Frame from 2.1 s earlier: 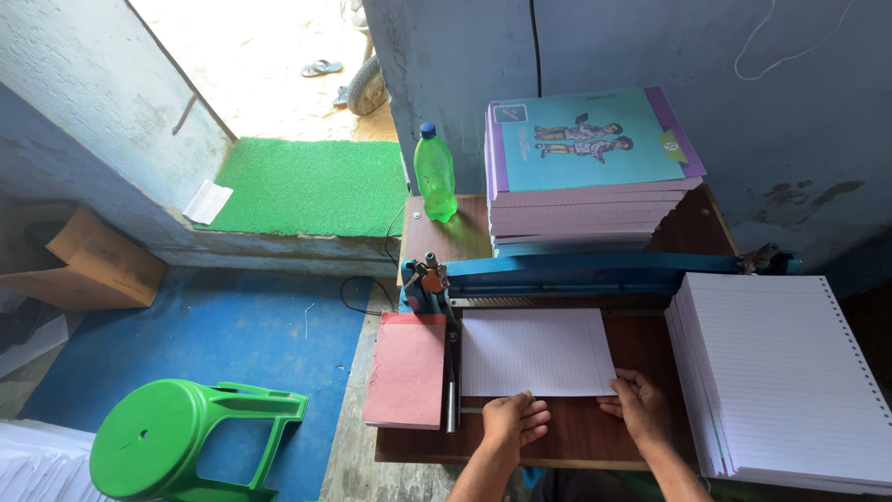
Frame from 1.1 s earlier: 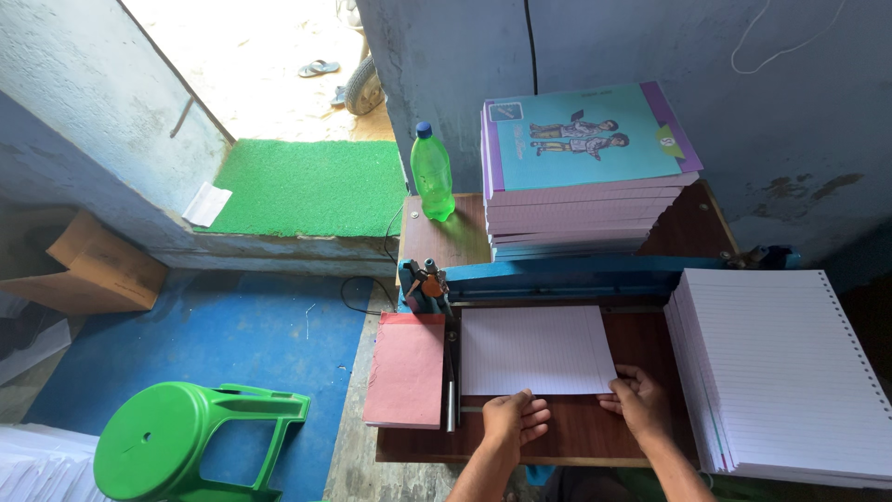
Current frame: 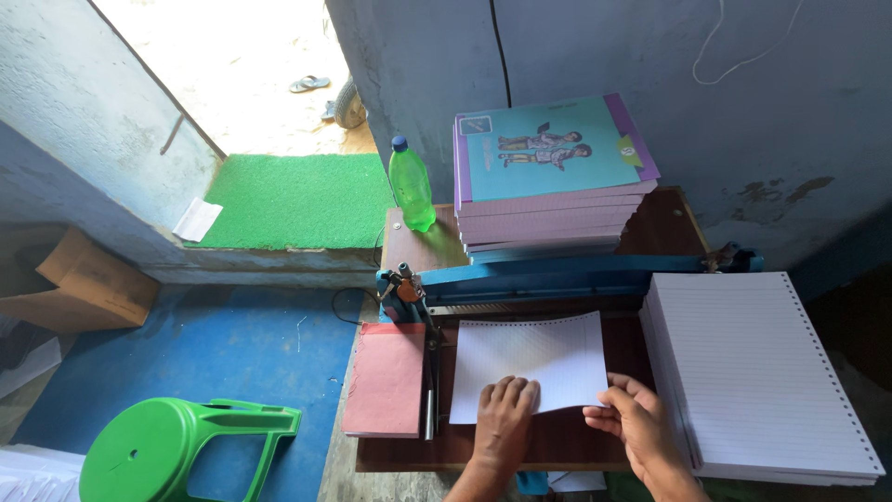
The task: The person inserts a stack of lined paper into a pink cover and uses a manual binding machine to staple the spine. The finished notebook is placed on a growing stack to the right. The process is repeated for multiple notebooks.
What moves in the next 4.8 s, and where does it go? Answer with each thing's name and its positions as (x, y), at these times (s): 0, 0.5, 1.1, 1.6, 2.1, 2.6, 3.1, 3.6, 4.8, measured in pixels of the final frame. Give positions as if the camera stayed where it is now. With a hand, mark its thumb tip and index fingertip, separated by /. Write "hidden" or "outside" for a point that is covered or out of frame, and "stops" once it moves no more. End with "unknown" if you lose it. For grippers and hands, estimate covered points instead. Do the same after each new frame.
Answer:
lined paper bundle with teal back cover: (530, 365) (567, 338) (653, 348) (740, 371) (741, 371) (741, 369) (741, 369) (738, 370) (735, 356)
left hand: (525, 406)/(532, 376) (515, 354)/(522, 336) (600, 341)/(595, 337) (697, 362)/(676, 359) (689, 356)/(671, 363) (683, 354)/(665, 366) (683, 358)/(657, 370) (684, 359)/(656, 367) (676, 327)/(621, 299)
right hand: (605, 390)/(595, 384) (608, 340)/(606, 324) (718, 356)/(713, 347) (802, 382)/(819, 369) (797, 385)/(815, 371) (796, 382)/(814, 371) (794, 378)/(814, 370) (789, 376)/(810, 377) (805, 324)/(843, 330)

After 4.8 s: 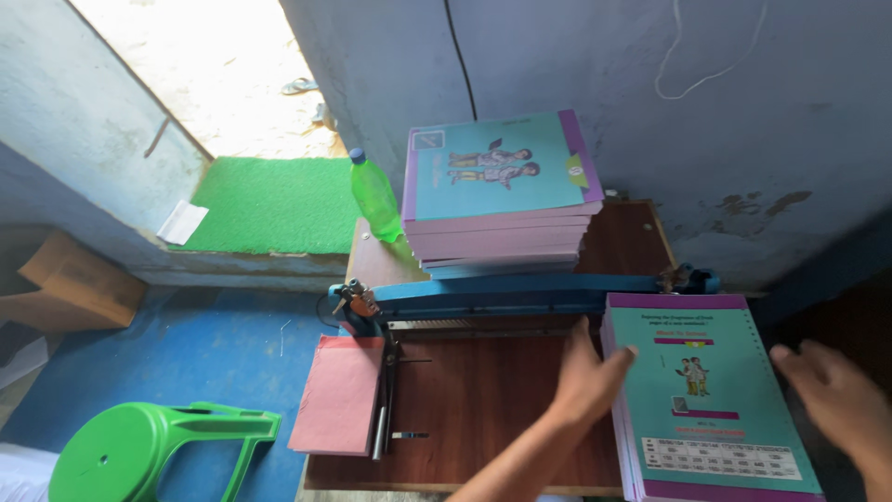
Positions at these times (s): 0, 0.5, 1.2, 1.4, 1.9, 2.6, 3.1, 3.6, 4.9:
lined paper bundle with teal front cover: (499, 166) (499, 166) (502, 167) (504, 166) (501, 163) (498, 163) (511, 146) (512, 227) (505, 368)
left hand: (631, 348)/(582, 317) (478, 255)/(469, 238) (456, 238)/(431, 196) (454, 234)/(430, 191) (464, 228)/(436, 188) (437, 186)/(437, 178) (419, 150)/(412, 141) (389, 197)/(388, 193) (431, 362)/(434, 348)
right hand: (770, 345)/(811, 351) (608, 247)/(618, 211) (544, 217)/(541, 205) (545, 215)/(544, 205) (543, 207)/(549, 203) (563, 218)/(561, 185) (612, 163)/(617, 153) (635, 213)/(650, 209) (588, 372)/(583, 361)

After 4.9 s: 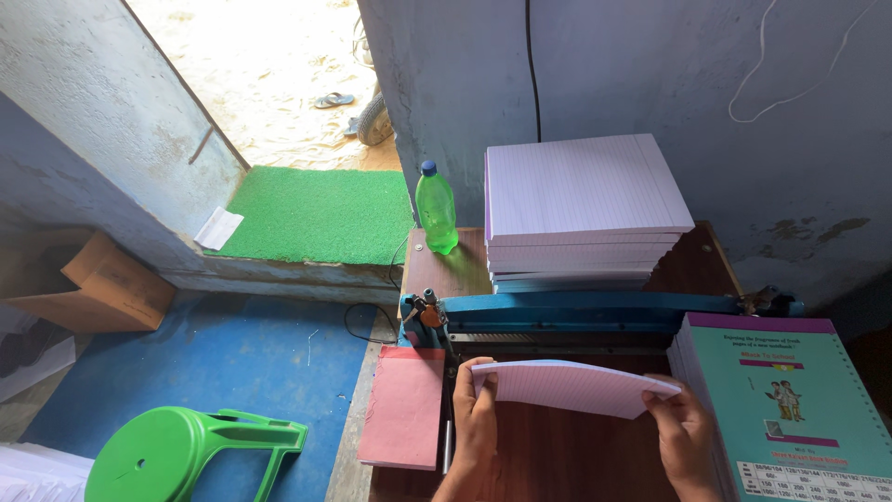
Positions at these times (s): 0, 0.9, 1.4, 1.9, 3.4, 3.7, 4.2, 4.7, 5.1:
lined paper bundle with teal front cover: (571, 385) (571, 377) (572, 377) (571, 378) (575, 386) (571, 380) (559, 413) (558, 402) (560, 402)
left hand: (491, 375)/(493, 362) (489, 366)/(494, 355) (489, 365)/(496, 360) (489, 368)/(497, 362) (487, 383)/(494, 370) (480, 397)/(491, 384) (483, 441)/(497, 426) stops
right hand: (651, 393)/(644, 381) (648, 385)/(640, 371) (652, 382)/(641, 370) (650, 381)/(641, 377) (675, 387)/(665, 388) (669, 402)/(668, 394) (639, 439)/(644, 439) (634, 429)/(636, 425) (639, 426)/(638, 425)

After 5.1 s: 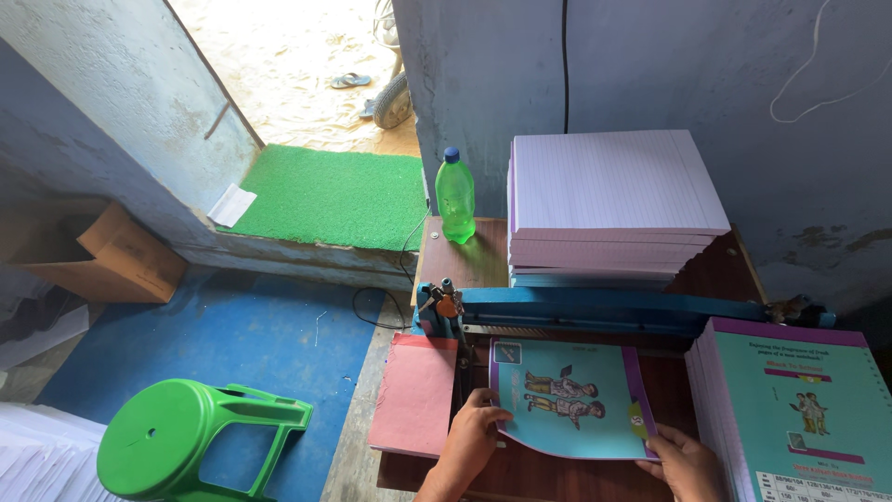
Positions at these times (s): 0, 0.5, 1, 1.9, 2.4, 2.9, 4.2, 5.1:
lined paper bundle with teal front cover: (570, 399) (559, 391) (553, 389) (550, 387) stops
left hand: (490, 432)/(510, 416) (475, 418)/(496, 397) (485, 422)/(463, 378) (526, 418)/(531, 430) (526, 420)/(537, 423) (526, 413)/(528, 421) (525, 411)/(523, 412) (545, 433)/(534, 413)
right hand: (649, 428)/(647, 427) (636, 430)/(632, 424) (630, 425)/(627, 417) (626, 417)/(621, 409) (623, 410)/(616, 405) (601, 379)/(605, 377) (612, 365)/(609, 368) (606, 360)/(605, 364)

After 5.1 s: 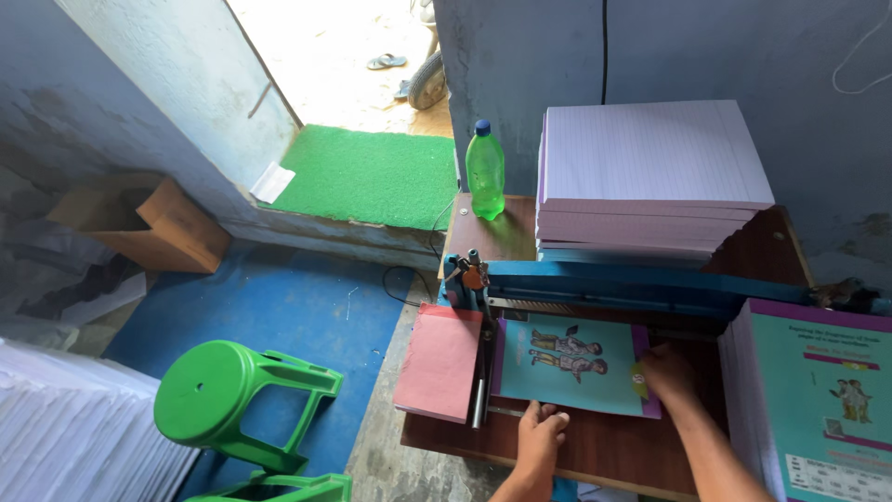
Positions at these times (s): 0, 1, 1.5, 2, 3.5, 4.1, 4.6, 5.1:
lined paper bundle with teal front cover: (573, 361) (574, 361) (575, 361) (575, 361) (577, 384) (580, 381) (593, 358) (647, 323)
left hand: (566, 409)/(556, 390) (571, 406)/(553, 383) (569, 406)/(561, 387) (569, 404)/(562, 385) (537, 412)/(542, 420) (577, 419)/(589, 395) (569, 377)/(584, 360) (587, 326)/(593, 320)
right hand: (633, 342)/(632, 347) (640, 337)/(632, 363) (639, 343)/(635, 368) (638, 341)/(639, 346) (639, 415)/(635, 414) (652, 407)/(645, 410) (689, 372)/(657, 369) (675, 364)/(671, 342)

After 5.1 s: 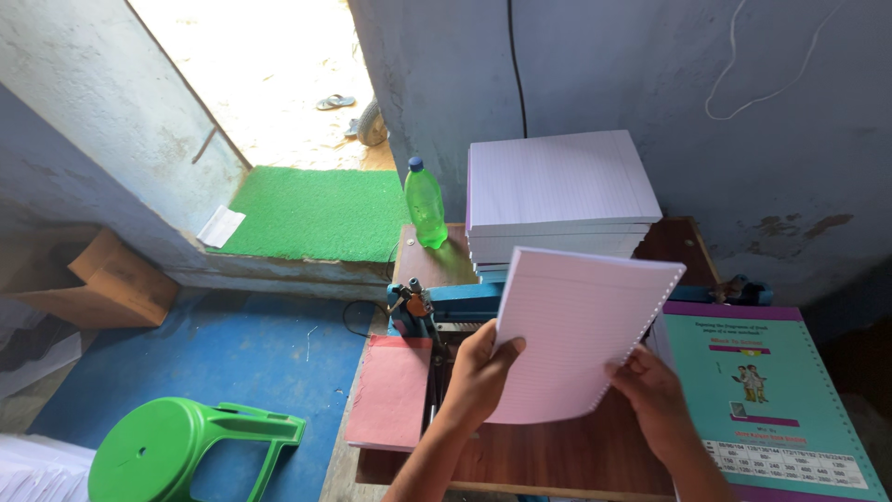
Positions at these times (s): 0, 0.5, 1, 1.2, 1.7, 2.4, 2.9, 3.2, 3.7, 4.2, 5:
lined paper bundle with teal front cover: (576, 332) (658, 367) (764, 413) (768, 409) (762, 406) (752, 402) (750, 399) (750, 401) (733, 381) stops
left hand: (523, 340)/(530, 334) (592, 346)/(594, 343) (690, 389)/(687, 394) (690, 387)/(686, 390) (686, 387)/(677, 380) (682, 382)/(679, 378) (727, 386)/(678, 369) (725, 385)/(682, 369) (606, 324)/(592, 310) (573, 327)/(566, 317) (569, 333)/(563, 323)
right hand: (611, 368)/(607, 348) (713, 376)/(707, 375) (823, 416)/(825, 419) (819, 416)/(830, 419) (811, 415)/(845, 408) (801, 413)/(838, 414) (812, 379)/(827, 418) (812, 380)/(821, 414) (698, 271)/(709, 246) (595, 228)/(595, 218) (595, 221)/(599, 217)

